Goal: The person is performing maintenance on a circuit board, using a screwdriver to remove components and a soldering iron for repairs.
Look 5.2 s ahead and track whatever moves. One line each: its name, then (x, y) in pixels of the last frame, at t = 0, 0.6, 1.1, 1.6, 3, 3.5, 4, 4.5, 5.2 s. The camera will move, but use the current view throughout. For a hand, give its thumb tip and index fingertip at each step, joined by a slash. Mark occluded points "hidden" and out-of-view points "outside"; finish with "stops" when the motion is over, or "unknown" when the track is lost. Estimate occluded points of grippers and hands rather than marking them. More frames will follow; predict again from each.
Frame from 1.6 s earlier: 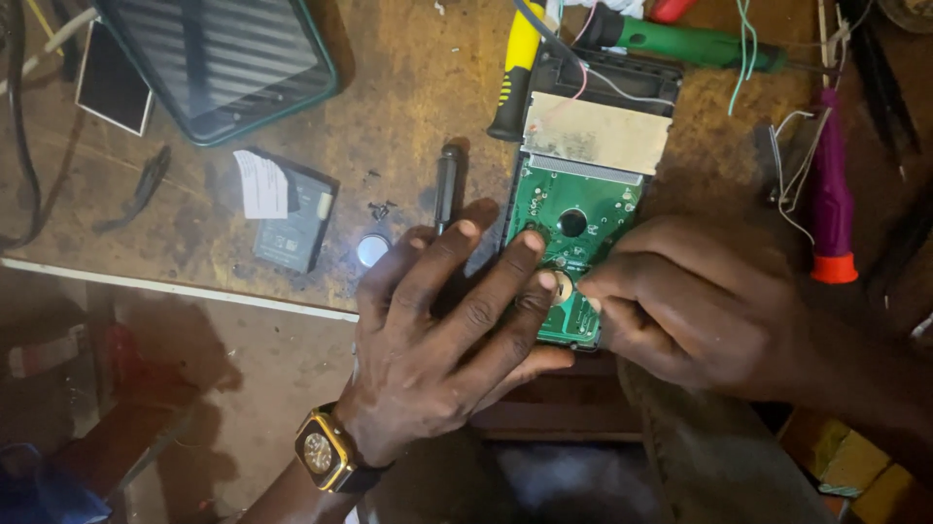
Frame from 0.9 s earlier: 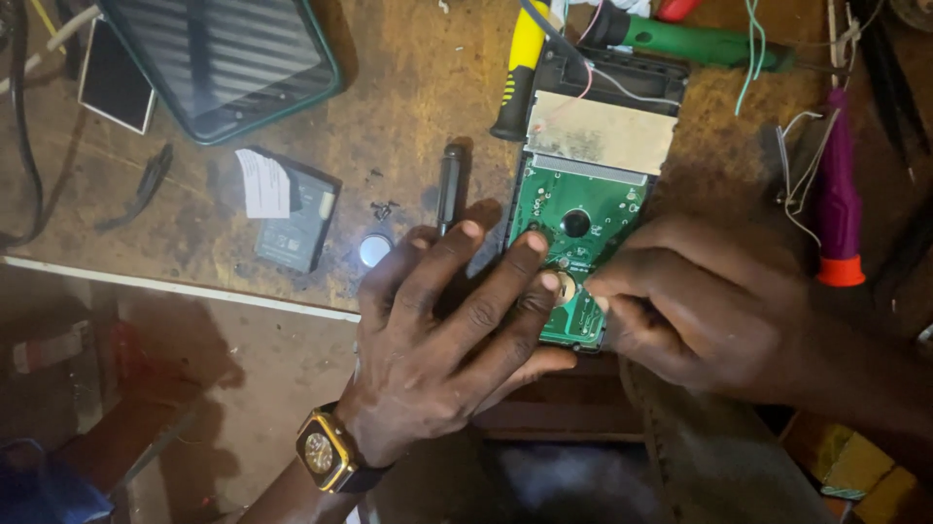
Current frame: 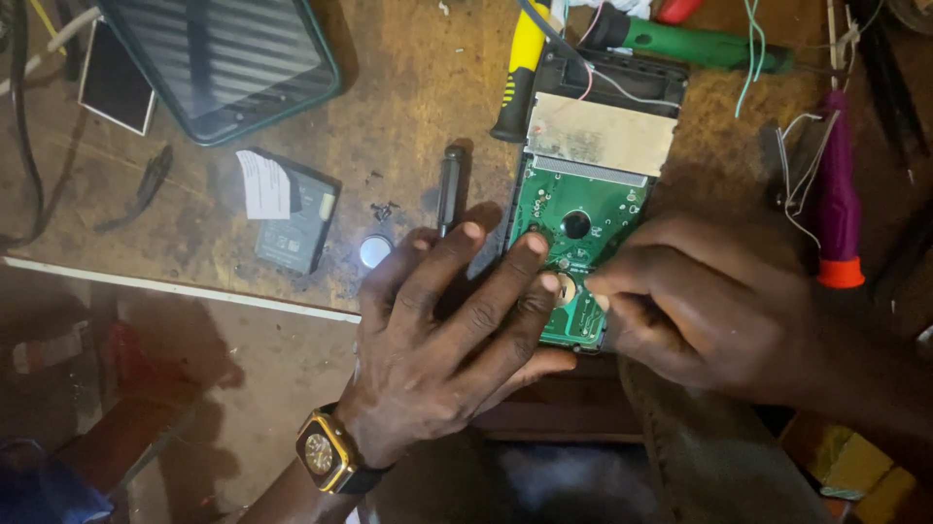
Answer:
opened calculator with green circuit board: (583, 204) (582, 205) (584, 203) (584, 206) (545, 198) (548, 196) (548, 197) (548, 196) (557, 203)
small black screwdriver: (449, 199) (449, 199) (449, 199) (449, 199) (433, 210) (434, 207) (435, 205) (436, 206) (428, 227)
thin metal needle tool: hidden hidden hidden hidden (719, 214) (715, 203) (724, 227) (724, 232) hidden
left hand: (587, 355)/(552, 289) (587, 358)/(551, 293) (590, 357)/(548, 295) (591, 357)/(545, 296) (535, 339)/(545, 318) (545, 321)/(550, 324) (551, 320)/(550, 328) (546, 321)/(551, 323) (570, 354)/(587, 332)
right hand: (607, 277)/(601, 285) (605, 279)/(599, 286) (618, 284)/(608, 285) (639, 318)/(614, 304) (666, 211)/(662, 187) (674, 204)/(668, 187) (691, 235)/(694, 200) (681, 234)/(686, 206) (673, 209)/(668, 201)

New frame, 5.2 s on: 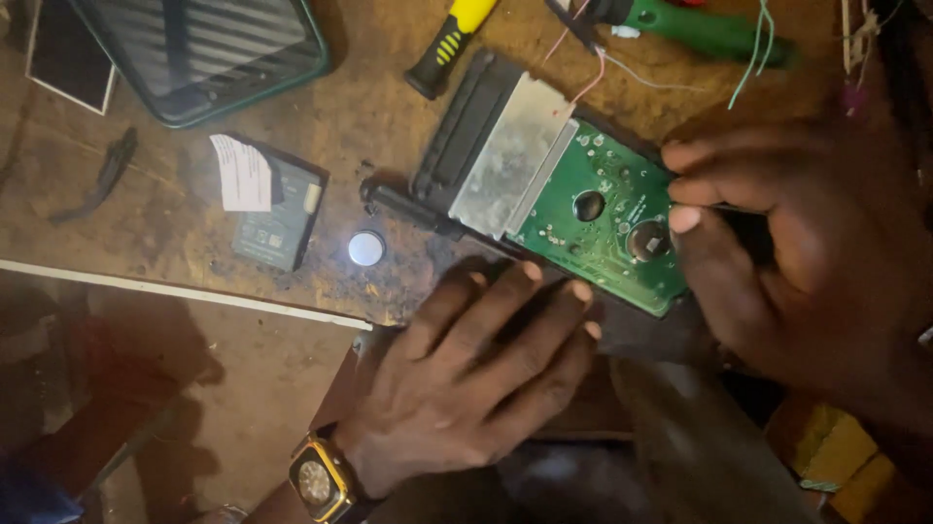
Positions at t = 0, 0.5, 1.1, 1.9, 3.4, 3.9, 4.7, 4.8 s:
opened calculator with green circuit board: (561, 194) (562, 193) (560, 201) (586, 220) (585, 269) (583, 265) stops
small black screwdriver: (423, 217) (462, 240) (368, 231) (350, 202) stops
thin metal needle tool: hidden hidden hidden (803, 150) hidden hidden (658, 211) (660, 211)
left hand: (573, 355)/(591, 331) (483, 297)/(443, 208) (397, 231)/(395, 232) (527, 309)/(460, 267) (598, 422)/(546, 320) (579, 309)/(576, 234) (570, 295)/(587, 227) (571, 295)/(587, 227)
right hand: (683, 202)/(677, 193) (714, 177)/(697, 165) (712, 174)/(721, 210) (760, 150)/(762, 123) (708, 198)/(702, 188) (651, 216)/(647, 210) (640, 188)/(626, 194) (640, 190)/(627, 195)

